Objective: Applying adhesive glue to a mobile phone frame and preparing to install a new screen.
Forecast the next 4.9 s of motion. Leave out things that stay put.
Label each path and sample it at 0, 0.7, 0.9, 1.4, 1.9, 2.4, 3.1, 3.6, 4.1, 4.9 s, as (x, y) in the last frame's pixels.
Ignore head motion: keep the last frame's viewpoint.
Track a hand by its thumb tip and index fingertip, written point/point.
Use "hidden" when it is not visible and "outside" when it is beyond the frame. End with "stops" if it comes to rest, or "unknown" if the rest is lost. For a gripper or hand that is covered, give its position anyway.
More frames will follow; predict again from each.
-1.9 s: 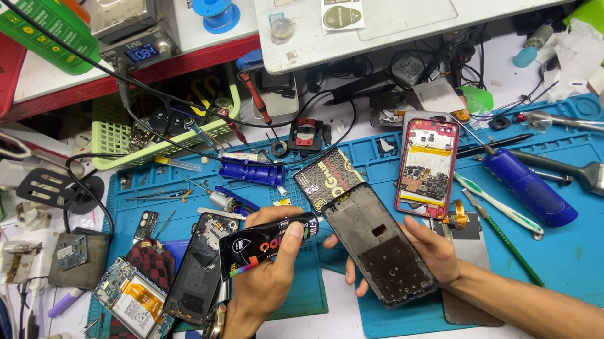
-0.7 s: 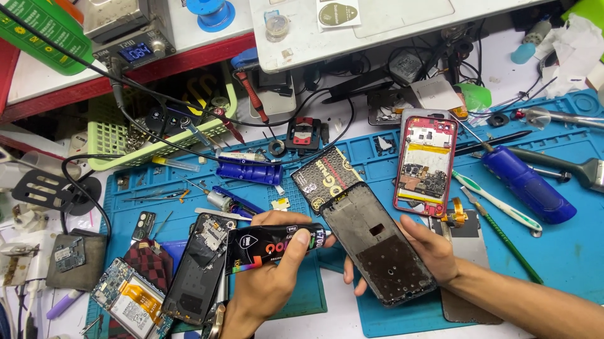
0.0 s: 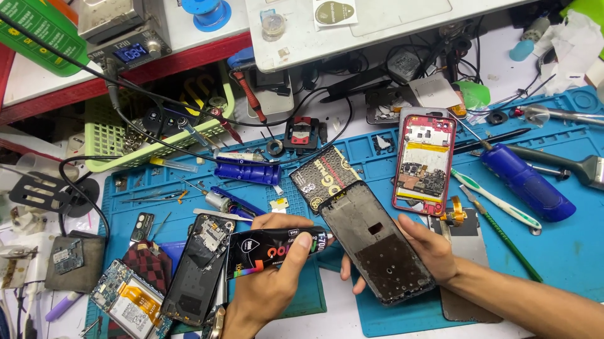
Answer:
black glue tube: (278, 248) (277, 247) (278, 247) (282, 248) (290, 253) (286, 252) (286, 254) (290, 256) (290, 256) (283, 251)
left hand: (304, 238)/(310, 230) (302, 236)/(307, 226) (304, 237)/(310, 229) (308, 240)/(315, 233) (319, 246)/(329, 241) (312, 242)/(321, 235) (315, 244)/(323, 239) (317, 246)/(328, 240) (318, 247)/(329, 240) (310, 241)/(317, 233)

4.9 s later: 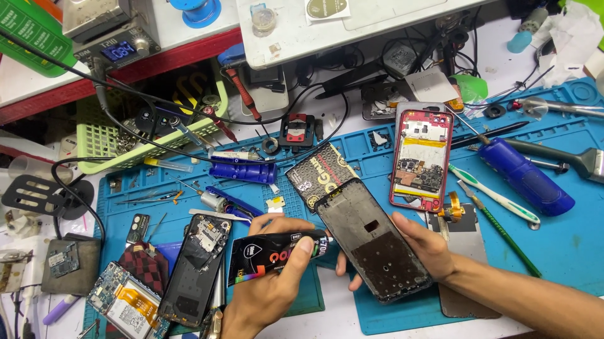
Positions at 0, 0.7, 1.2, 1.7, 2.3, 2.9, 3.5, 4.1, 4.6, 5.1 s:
black glue tube: (278, 251) (281, 254) (282, 254) (281, 254) (293, 259) (302, 267) (305, 271) (302, 267) (295, 262) (292, 262)
left hand: (305, 241)/(313, 233) (310, 245)/(319, 240) (311, 244)/(319, 239) (310, 244)/(319, 240) (323, 254)/(328, 244) (331, 261)/(339, 251) (336, 264)/(341, 257) (332, 259)/(339, 252) (327, 254)/(333, 244) (323, 250)/(327, 244)
right hand: (394, 213)/(336, 239) (394, 212)/(335, 238) (393, 213)/(335, 236) (394, 211)/(336, 237) (395, 211)/(342, 228) (395, 213)/(344, 228) (395, 214)/(344, 233) (396, 212)/(343, 230) stops

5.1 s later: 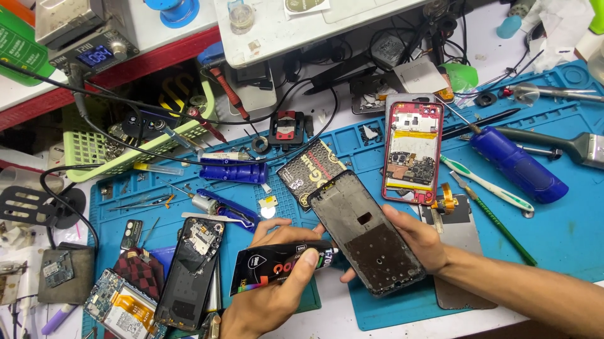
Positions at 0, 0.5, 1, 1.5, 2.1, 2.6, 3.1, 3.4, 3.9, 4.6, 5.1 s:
black glue tube: (282, 263) (280, 262) (286, 264) (296, 272) (310, 279) (309, 279) (308, 279) (292, 265) (279, 252) (269, 233) (269, 256)
dark gray phone frame: (367, 234) (367, 233) (366, 234) (366, 230) (372, 221) (372, 219) (370, 220) (364, 220) (358, 225) stops
left hand: (312, 250)/(318, 242) (309, 248)/(317, 238) (317, 253)/(322, 243) (329, 265)/(335, 254) (346, 275)/(351, 264) (344, 273)/(351, 266) (342, 271)/(350, 259) (324, 261)/(332, 250) (314, 259)/(321, 242) (297, 241)/(303, 227) (306, 249)/(309, 242)
right hand: (386, 208)/(336, 223) (387, 207)/(337, 224) (385, 208)/(333, 221) (385, 204)/(348, 222) (387, 194)/(329, 199) (389, 193)/(329, 196) (388, 192)/(329, 198) (381, 186)/(325, 200) (382, 190)/(327, 200) (385, 187)/(327, 195) (383, 181)/(327, 212)

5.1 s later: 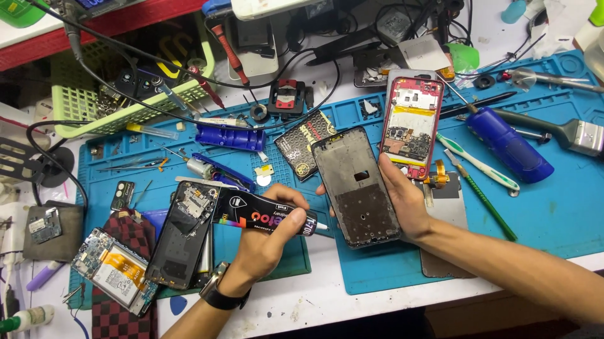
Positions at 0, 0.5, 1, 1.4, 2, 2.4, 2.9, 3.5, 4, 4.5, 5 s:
black glue tube: (265, 215) (272, 211) (282, 217) (283, 218) (283, 218) (283, 218) (282, 217) stops
left hand: (302, 209)/(305, 204) (301, 206)/(307, 205) (316, 215)/(320, 216) (318, 216)/(321, 220) (317, 214)/(322, 217) (317, 214)/(321, 217) (316, 214)/(321, 215) (312, 212)/(316, 213) stops
right hand: (382, 146)/(325, 175) (375, 153)/(323, 178) (391, 166)/(354, 166) (378, 160)/(325, 172) stops

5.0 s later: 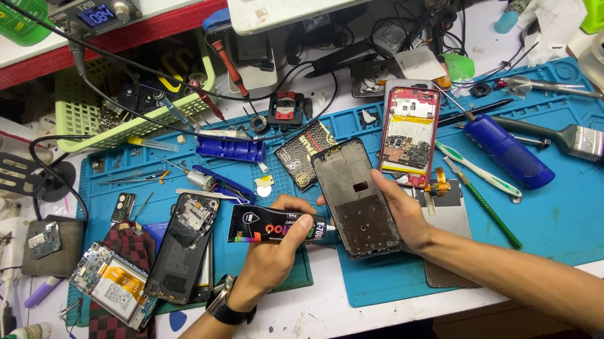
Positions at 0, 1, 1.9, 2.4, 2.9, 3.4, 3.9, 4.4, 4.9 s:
black glue tube: (277, 226) (276, 227) (290, 238) (296, 241) (292, 239) stops
left hand: (307, 217)/(313, 216) (307, 218)/(313, 217) (326, 236)/(329, 235) (331, 241)/(334, 239) (328, 239)/(331, 237) stops

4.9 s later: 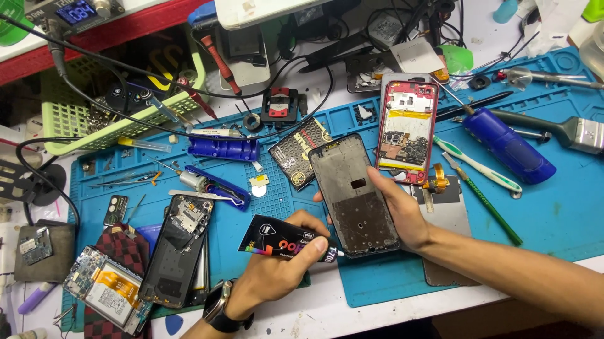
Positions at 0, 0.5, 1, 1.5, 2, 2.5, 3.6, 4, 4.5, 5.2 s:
black glue tube: (287, 241) (289, 243) (283, 239) (287, 241) (280, 236) (265, 229) (241, 224) (230, 227) (272, 240) (333, 269)
dark gray phone frame: (354, 195) (354, 195) (354, 195) (355, 196) (355, 196) (357, 193) (350, 208) (351, 215) (349, 220) (341, 213)
left hand: (322, 238)/(326, 238) (326, 241)/(328, 241) (319, 236)/(323, 236) (322, 239)/(326, 239) (314, 231)/(319, 230) (295, 215)/(300, 211) (227, 209)/(277, 206) (211, 211)/(267, 206) (279, 236)/(295, 204) (349, 277)/(346, 246)
right hand: (371, 167)/(322, 177) (370, 166)/(321, 177) (373, 171)/(334, 171) (370, 167)/(322, 177) (371, 167)/(321, 176) (380, 158)/(324, 170) (379, 168)/(327, 191) (377, 168)/(324, 196) (372, 165)/(318, 192) (367, 172)/(314, 191)

